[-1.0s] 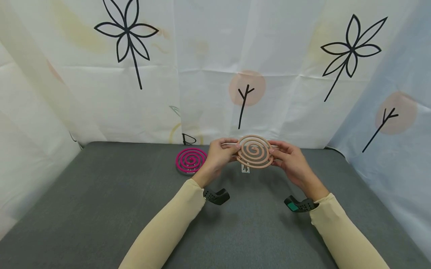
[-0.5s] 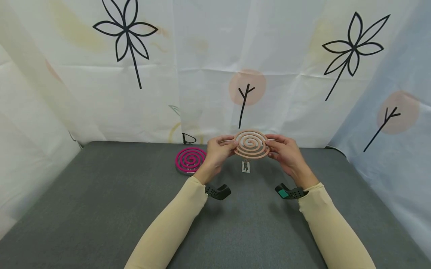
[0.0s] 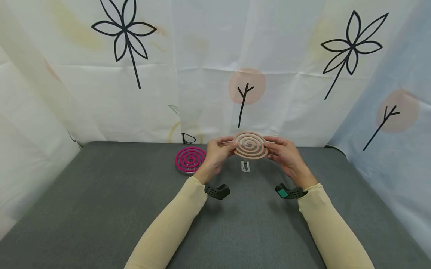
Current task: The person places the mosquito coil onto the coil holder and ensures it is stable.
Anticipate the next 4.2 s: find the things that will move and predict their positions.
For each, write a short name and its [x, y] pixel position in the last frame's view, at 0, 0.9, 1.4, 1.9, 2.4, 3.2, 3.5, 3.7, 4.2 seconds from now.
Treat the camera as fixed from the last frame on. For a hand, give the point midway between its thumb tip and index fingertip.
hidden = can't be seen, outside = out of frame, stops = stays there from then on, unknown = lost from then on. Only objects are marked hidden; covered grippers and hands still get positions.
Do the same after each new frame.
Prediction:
tan spiral mosquito coil: [251, 145] [249, 149] [248, 152] [248, 155] stops
left hand: [235, 141] [234, 146] [233, 149] [233, 151] [233, 153] stops
right hand: [264, 141] [263, 146] [261, 150] [261, 153] [261, 154] stops

